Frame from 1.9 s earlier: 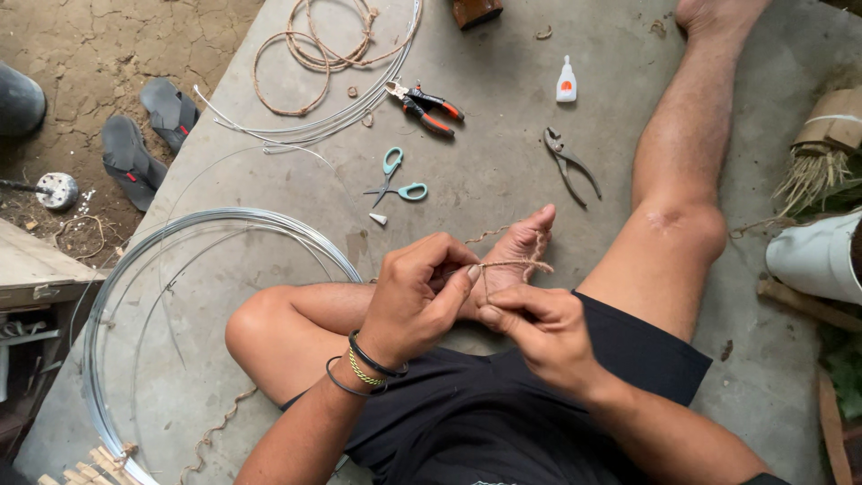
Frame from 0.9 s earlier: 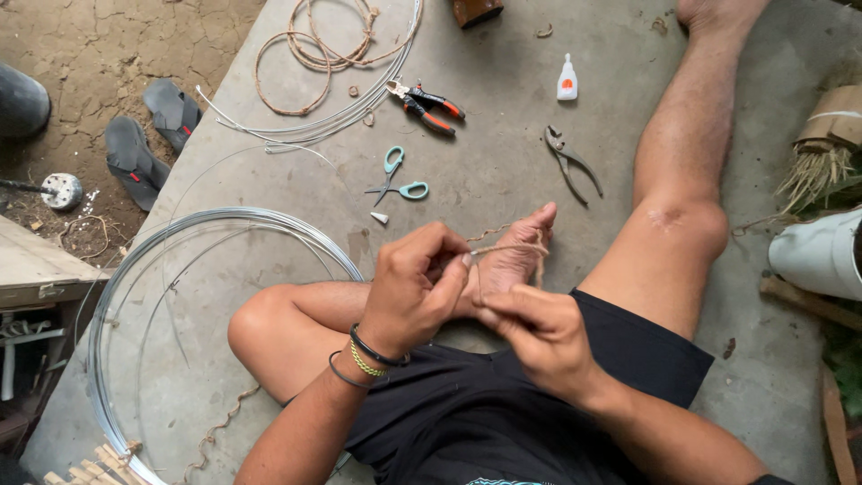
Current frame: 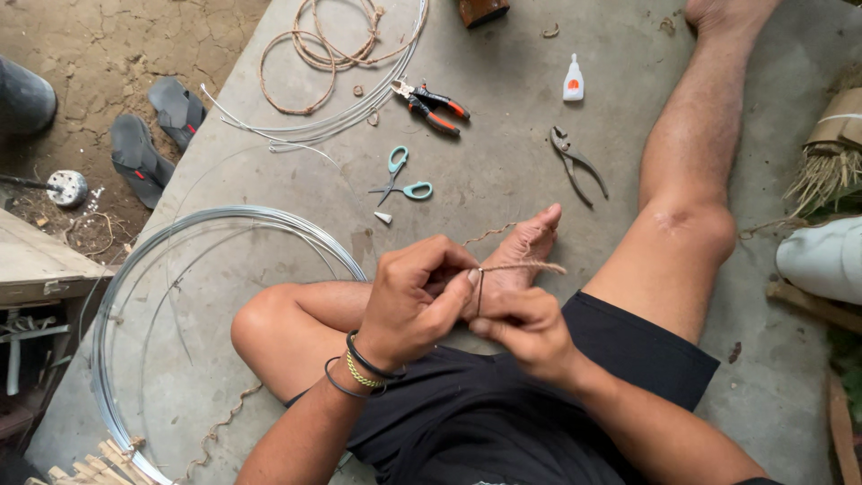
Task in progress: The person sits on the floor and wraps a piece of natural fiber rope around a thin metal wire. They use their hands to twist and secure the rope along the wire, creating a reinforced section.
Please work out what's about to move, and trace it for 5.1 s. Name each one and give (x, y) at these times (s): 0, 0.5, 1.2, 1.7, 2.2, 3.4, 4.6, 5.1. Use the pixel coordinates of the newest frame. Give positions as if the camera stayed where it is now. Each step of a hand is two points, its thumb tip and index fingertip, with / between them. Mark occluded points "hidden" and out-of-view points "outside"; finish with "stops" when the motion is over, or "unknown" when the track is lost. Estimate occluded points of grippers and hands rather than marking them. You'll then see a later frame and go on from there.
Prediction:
thin metal wire partly wrapped in rope: (496, 267) (529, 305) (496, 255) (492, 256) (509, 282) (495, 260) (502, 250) (531, 297)
long natural fiber rope: (480, 295) (515, 280) (482, 283) (498, 272) (486, 237) (479, 274) (494, 281) (511, 260)
left hand: (468, 272)/(467, 269) (499, 311)/(501, 304) (473, 258)/(455, 253) (462, 259)/(474, 248) (483, 286)/(490, 275) (468, 267)/(476, 260) (475, 258)/(477, 246) (502, 301)/(512, 292)
right hand: (480, 330)/(471, 320) (531, 256)/(525, 243) (485, 319)/(480, 315) (521, 309)/(509, 291) (495, 264)/(489, 262) (472, 296)/(464, 296) (517, 337)/(504, 315) (511, 241)/(505, 229)

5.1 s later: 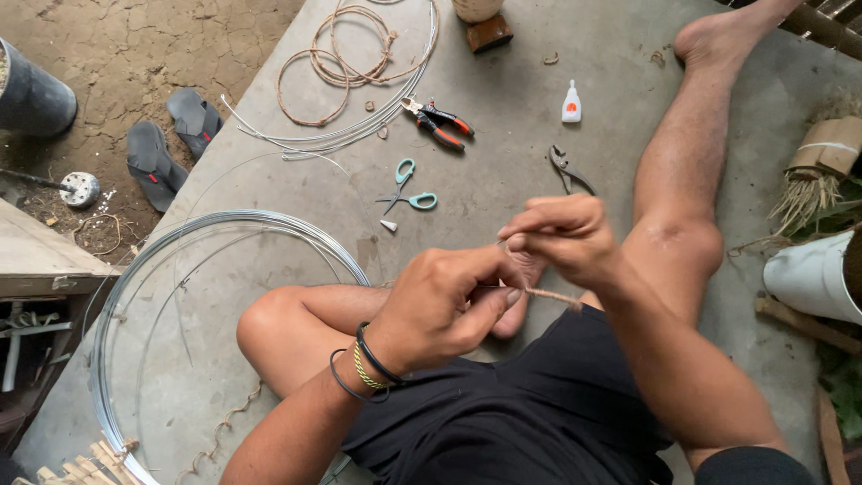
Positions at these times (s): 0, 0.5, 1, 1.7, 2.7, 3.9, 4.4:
thin metal wire partly wrapped in rope: (533, 291) (500, 251) (526, 294) (526, 299) (534, 323) (516, 296) (496, 273)
long natural fiber rope: (513, 263) (495, 289) (506, 263) (542, 282) (529, 278) (467, 253) (492, 304)
left hand: (506, 294)/(515, 286) (474, 256)/(480, 244) (496, 298)/(505, 286) (507, 304)/(514, 291) (511, 325)/(514, 316) (486, 300)/(490, 295) (476, 274)/(477, 270)
right hand: (513, 245)/(508, 233) (516, 347)/(510, 330) (503, 244)/(496, 240) (574, 274)/(567, 252) (539, 251)/(533, 234) (492, 259)/(481, 256) (517, 343)/(508, 327)

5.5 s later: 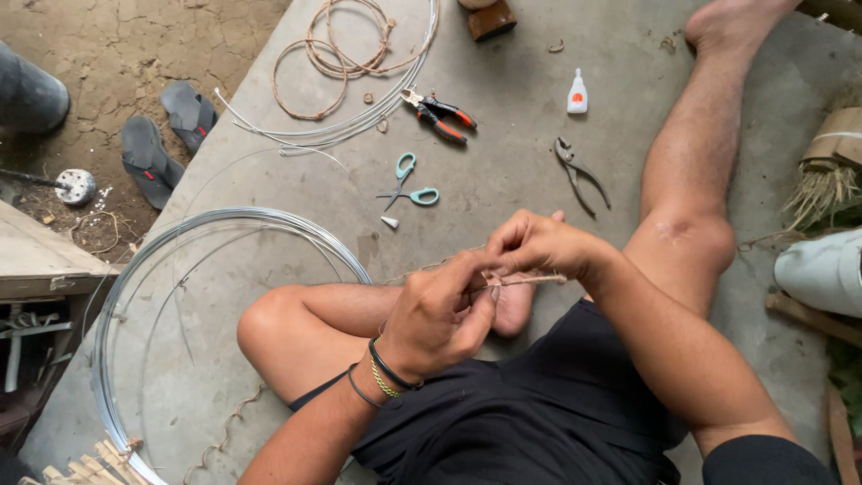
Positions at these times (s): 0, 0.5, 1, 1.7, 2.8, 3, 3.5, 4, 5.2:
thin metal wire partly wrapped in rope: (512, 282) (490, 265) (455, 230) (496, 277) (547, 263) (570, 291) (499, 230) (543, 288) (525, 278)
long natural fiber rope: (490, 275) (496, 239) (490, 259) (482, 274) (574, 239) (563, 243) (482, 277) (543, 254) (553, 251)
left hand: (487, 295)/(495, 268) (463, 280)/(474, 261) (420, 250)/(423, 240) (466, 288)/(473, 278) (510, 267)/(533, 251) (524, 298)/(542, 286) (471, 239)/(478, 228) (509, 289)/(529, 277) (494, 279)/(510, 271)
right hand: (490, 270)/(488, 273) (531, 231)/(524, 233) (505, 306)/(508, 276) (456, 257)/(448, 255) (601, 215)/(597, 201) (569, 187)/(565, 174) (488, 328)/(482, 315) (557, 217)/(559, 200) (597, 226)/(579, 219)

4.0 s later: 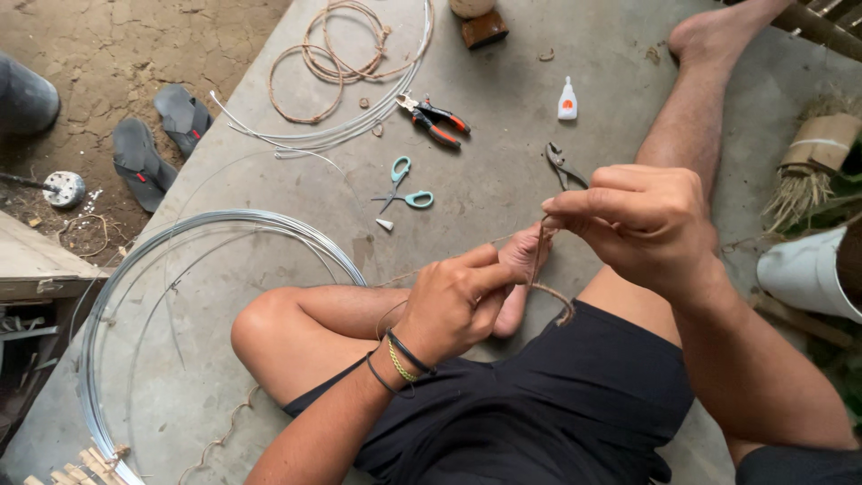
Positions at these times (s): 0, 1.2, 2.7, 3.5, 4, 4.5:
thin metal wire partly wrapped in rope: (537, 286) (519, 276) (488, 256) (529, 300) (482, 232) (545, 307)
long natural fiber rope: (537, 252) (547, 248) (490, 243) (511, 257) (481, 282) (522, 264)
left hand: (503, 287)/(523, 275) (490, 277)/(505, 270) (462, 263)/(470, 251) (496, 309)/(505, 299) (456, 237)/(457, 231) (511, 321)/(520, 308)
right hand: (551, 216)/(552, 199) (589, 224)/(572, 217) (461, 291)/(448, 285) (503, 220)/(494, 215) (511, 363)/(496, 342) (506, 226)/(496, 224)

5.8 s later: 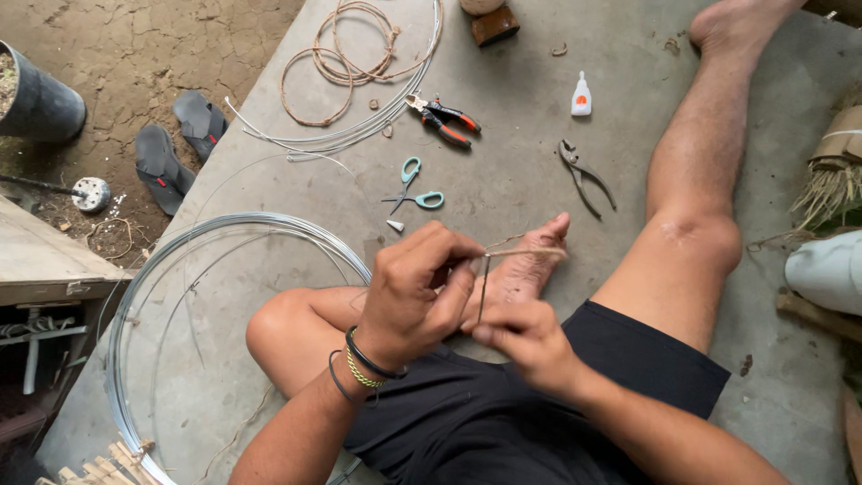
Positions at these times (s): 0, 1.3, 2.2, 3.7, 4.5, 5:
thin metal wire partly wrapped in rope: (498, 253) (500, 280) (495, 269) (502, 308) (488, 274) (495, 289)
long natural fiber rope: (483, 291) (519, 308) (514, 319) (479, 282) (553, 253) (495, 246)
left hand: (466, 262)/(475, 253) (482, 290)/(484, 280) (469, 282)/(474, 275) (469, 310)/(479, 301) (463, 277)/(470, 271) (463, 294)/(473, 284)
right hand: (482, 337)/(472, 331) (575, 345)/(559, 327) (559, 372)/(546, 351) (472, 257)/(467, 257) (556, 315)/(531, 300) (483, 293)/(461, 283)

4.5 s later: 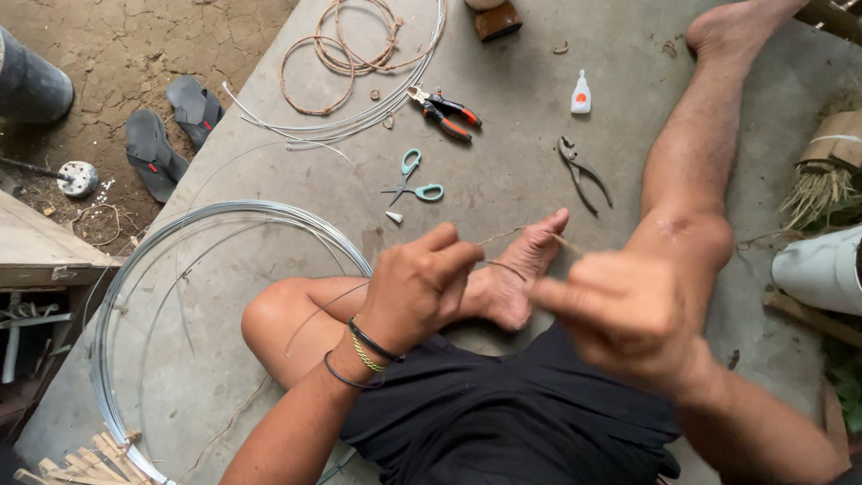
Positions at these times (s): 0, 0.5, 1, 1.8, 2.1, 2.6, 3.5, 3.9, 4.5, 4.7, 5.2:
thin metal wire partly wrapped in rope: (493, 263) (503, 275) (490, 258) (512, 279) (518, 294) (464, 235) (512, 305) (502, 284) (492, 261) (517, 299) (488, 256)
long natural fiber rope: (560, 241) (497, 238) (555, 235) (490, 295) (510, 262) (495, 267) (527, 252) (494, 272) (562, 247) (515, 268) (476, 294)
left hand: (468, 266)/(475, 260) (470, 280)/(481, 270) (463, 260)/(471, 252) (483, 281)/(490, 271) (488, 301)/(496, 292) (438, 245)/(445, 236) (475, 310)/(495, 301) (470, 298)/(484, 283) (471, 260)/(478, 255) (493, 298)/(497, 293) (459, 266)/(464, 256)
right hand: (561, 303)/(538, 287) (484, 284)/(462, 274) (572, 279)/(551, 267) (478, 320)/(468, 317) (509, 230)/(503, 225) (565, 305)/(549, 292) (554, 185)/(551, 178) (494, 263)/(485, 259) (546, 328)/(524, 308) (540, 234)/(533, 228) (473, 314)/(465, 322)

